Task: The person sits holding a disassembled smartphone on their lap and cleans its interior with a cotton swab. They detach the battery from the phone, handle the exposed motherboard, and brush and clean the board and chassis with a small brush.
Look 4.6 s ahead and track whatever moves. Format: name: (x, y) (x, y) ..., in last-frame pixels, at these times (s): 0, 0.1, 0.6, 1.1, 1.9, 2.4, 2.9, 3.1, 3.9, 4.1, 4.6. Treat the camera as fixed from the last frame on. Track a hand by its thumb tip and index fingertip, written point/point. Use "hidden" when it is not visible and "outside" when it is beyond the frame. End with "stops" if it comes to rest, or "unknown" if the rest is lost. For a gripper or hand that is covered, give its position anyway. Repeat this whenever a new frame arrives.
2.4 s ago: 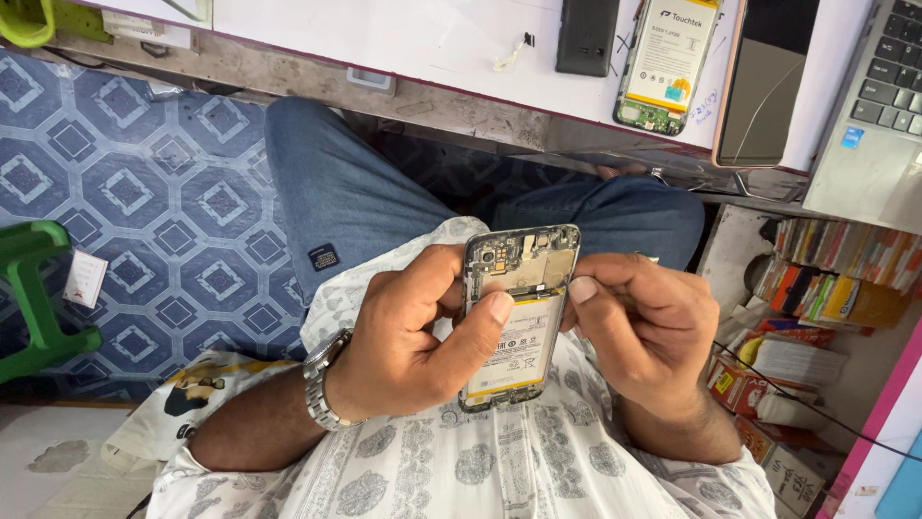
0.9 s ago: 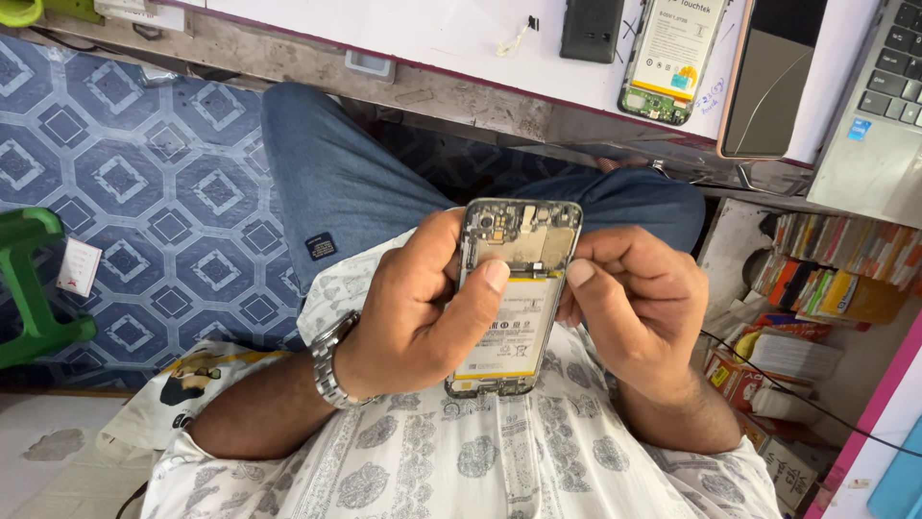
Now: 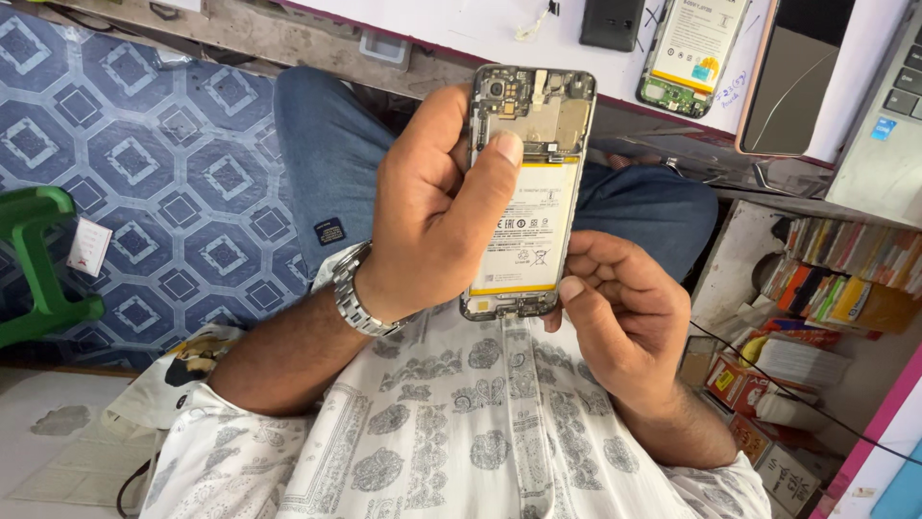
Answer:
opened Mi smartphone chassis with white and yellow battery: (524, 196) (527, 194) (531, 182) (530, 181) (570, 231) (606, 328) (601, 334) (589, 345) (584, 361) (586, 354) (582, 342)
small phone motherboard with metal shields: (534, 110) (538, 107) (536, 89) (526, 84) (544, 128) (628, 259) (628, 269) (623, 282) (622, 300) (622, 294) (613, 280)
left hand: (509, 147)/(518, 136) (512, 149)/(522, 132) (512, 135)/(520, 120) (507, 128)/(509, 79) (520, 162)/(530, 82) (589, 308)/(609, 196) (567, 310)/(591, 226) (566, 319)/(586, 243) (565, 335)/(594, 264) (568, 331)/(594, 256) (567, 312)/(591, 238)
right hand: (575, 281)/(564, 243) (577, 283)/(566, 243) (584, 308)/(559, 248) (564, 324)/(604, 217) (596, 346)/(631, 316) (639, 336)/(634, 294) (626, 346)/(624, 318) (637, 360)/(631, 307) (628, 328)/(633, 309) (618, 308)/(629, 310) (602, 304)/(619, 294)

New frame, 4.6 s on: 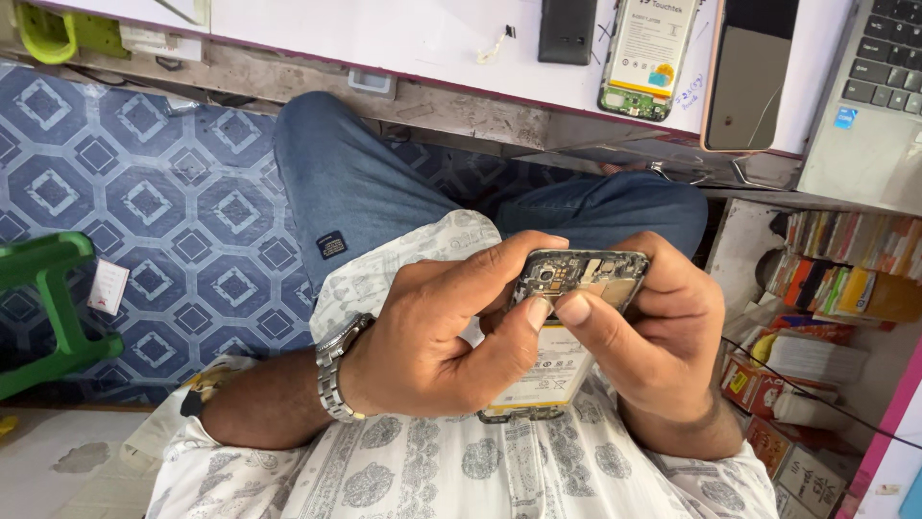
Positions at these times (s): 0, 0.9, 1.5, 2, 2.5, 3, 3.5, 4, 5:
opened Mi smartphone chassis with white and yellow battery: (556, 340) (553, 318) (553, 319) (561, 330) (583, 332) (558, 298) (555, 276) (538, 283) (517, 313)
small phone motherboard with metal shields: (581, 278) (577, 256) (569, 247) (581, 266) (603, 311) (580, 247) (576, 224) (548, 223) (537, 259)
left hand: (535, 311)/(551, 239) (534, 287)/(551, 218) (508, 287)/(539, 207) (528, 338)/(554, 223) (519, 326)/(561, 240) (521, 288)/(538, 218) (521, 263)/(519, 205) (529, 298)/(544, 261) (509, 329)/(519, 315)
right hand: (577, 304)/(592, 293) (578, 273)/(583, 282) (616, 266)/(597, 202) (630, 284)/(615, 218) (641, 339)/(675, 290) (630, 289)/(634, 222) (586, 289)/(582, 256) (570, 287)/(562, 235) (547, 321)/(579, 292)

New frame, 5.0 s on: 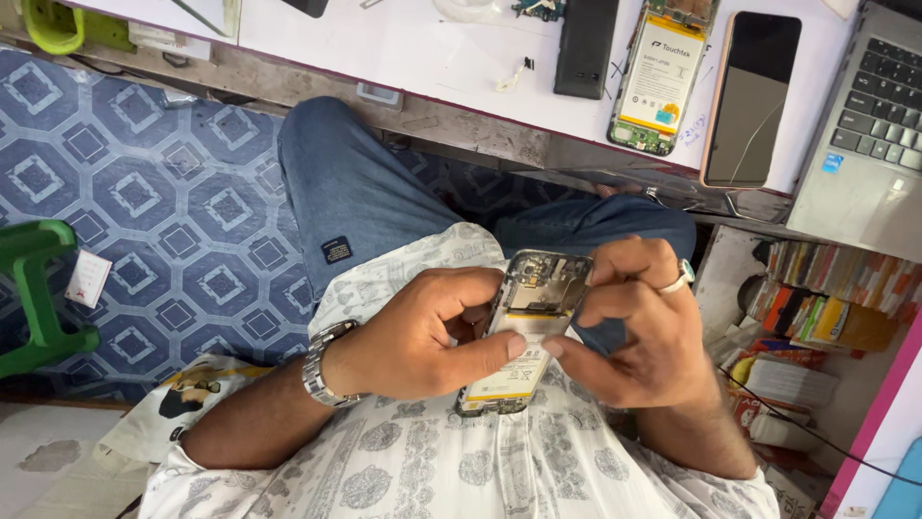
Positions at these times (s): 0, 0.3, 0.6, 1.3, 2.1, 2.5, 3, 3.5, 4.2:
opened Mi smartphone chassis with white and yellow battery: (523, 333) (518, 325) (522, 320) (503, 281) (534, 223) (547, 262) (539, 273) (550, 286) (547, 294)
small phone motherboard with metal shields: (545, 281) (535, 267) (537, 266) (511, 221) (536, 153) (567, 202) (560, 217) (572, 234) (569, 246)
left hand: (515, 348)/(524, 335) (512, 335)/(524, 312) (511, 334)/(528, 303) (509, 287)/(514, 248) (542, 234)/(546, 191) (556, 279)/(570, 219) (549, 291)/(564, 240) (559, 305)/(577, 259) (557, 315)/(566, 279)
right hand: (550, 341)/(585, 316) (539, 317)/(571, 285) (569, 295)/(590, 276) (561, 281)/(559, 263) (606, 244)/(605, 231) (612, 211)/(635, 164) (610, 211)/(626, 182) (621, 217)/(636, 204) (620, 230)/(632, 216)

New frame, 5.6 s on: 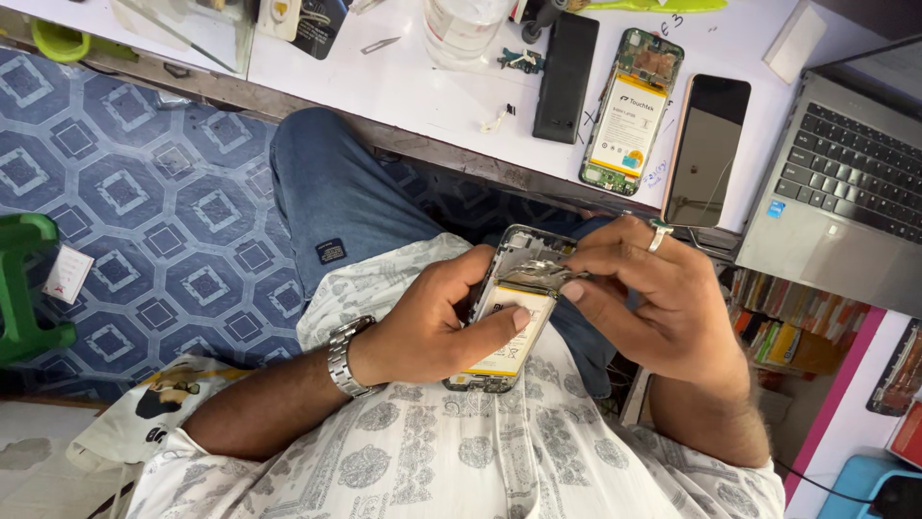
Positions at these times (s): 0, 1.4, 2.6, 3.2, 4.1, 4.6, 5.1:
opened Mi smartphone chassis with white and yellow battery: (516, 310) (509, 323) (636, 111) (625, 118) stops
small phone motherboard with metal shields: (540, 270) (580, 280) (640, 278) (632, 266) (556, 325) (559, 348) (545, 327)
left hand: (523, 322)/(525, 299) (516, 332)/(528, 300) (664, 111)/(671, 67) (628, 115)/(624, 48) (508, 334)/(510, 300) (508, 374)/(518, 328) (513, 335)/(511, 290)
right hand: (574, 287)/(576, 269) (593, 283)/(608, 275) (664, 291)/(660, 280) (665, 285)/(656, 270) (615, 343)/(559, 315) (624, 393)/(579, 330) (605, 368)/(551, 315)

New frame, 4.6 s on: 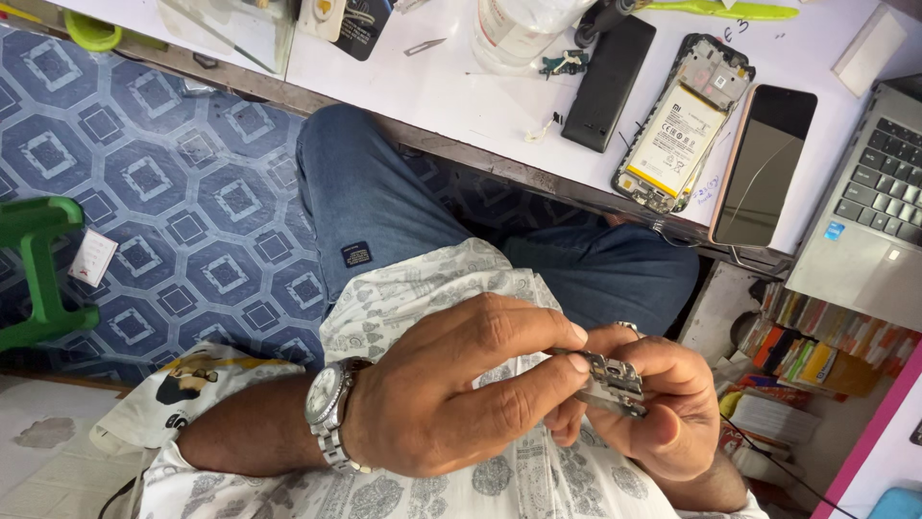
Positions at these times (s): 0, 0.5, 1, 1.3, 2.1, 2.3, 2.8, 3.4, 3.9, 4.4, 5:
small phone motherboard with metal shields: (608, 381) (592, 356) (585, 333) (579, 318) (569, 264) (571, 260) (584, 278) (610, 291) (613, 294) (596, 289) (601, 295)
left hand: (555, 409)/(576, 367) (560, 365)/(564, 322) (561, 343)/(547, 319) (544, 316)/(537, 304) (536, 249)/(529, 246) (536, 251)/(532, 247) (526, 301)/(563, 273) (541, 333)/(579, 302) (532, 341)/(574, 306) (542, 342)/(567, 302) (551, 349)/(576, 310)
right hand: (672, 428)/(625, 358) (652, 401)/(593, 339) (652, 358)/(592, 324) (666, 343)/(592, 305) (570, 293)/(570, 259) (573, 286)/(572, 247) (621, 297)/(599, 270) (669, 297)/(628, 282) (663, 294)/(629, 278) (625, 302)/(613, 282) (640, 325)/(627, 296)

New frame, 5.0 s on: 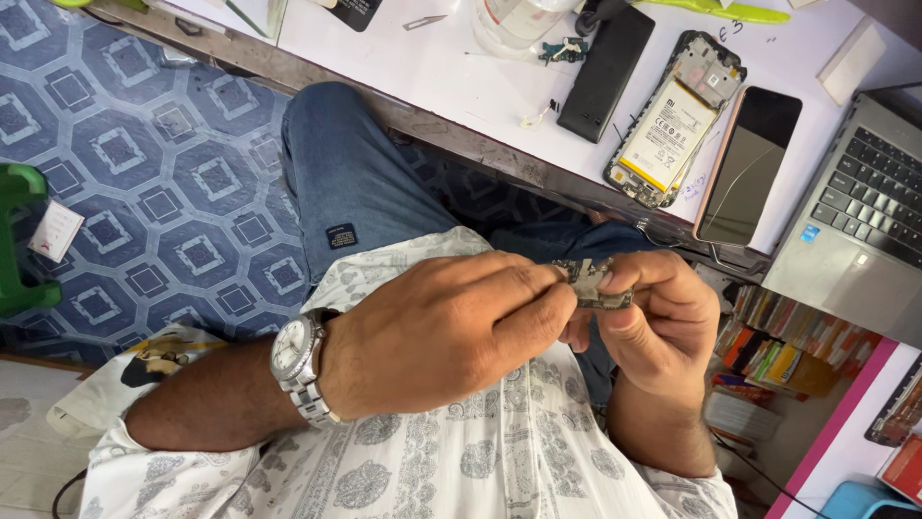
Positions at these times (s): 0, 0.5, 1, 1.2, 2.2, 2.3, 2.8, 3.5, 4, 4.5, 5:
small phone motherboard with metal shields: (591, 283) (589, 292) (585, 291) (585, 291) (586, 260) (588, 259) (588, 259) (623, 265) (580, 291) (561, 290) (566, 289)
left hand: (540, 333)/(567, 294) (545, 350)/(570, 310) (560, 350)/(560, 305) (553, 348)/(564, 305) (562, 306)/(583, 267) (565, 308)/(588, 269) (577, 308)/(597, 261) (574, 315)/(618, 266) (517, 321)/(559, 286) (538, 315)/(541, 287) (531, 318)/(540, 297)
right hand: (627, 314)/(614, 286) (619, 327)/(617, 298) (609, 327)/(611, 297) (612, 326)/(611, 297) (595, 302)/(598, 264) (592, 299)/(596, 266) (591, 292)/(595, 266) (629, 302)/(648, 259) (589, 325)/(588, 266) (571, 323)/(563, 259) (573, 323)/(574, 259)

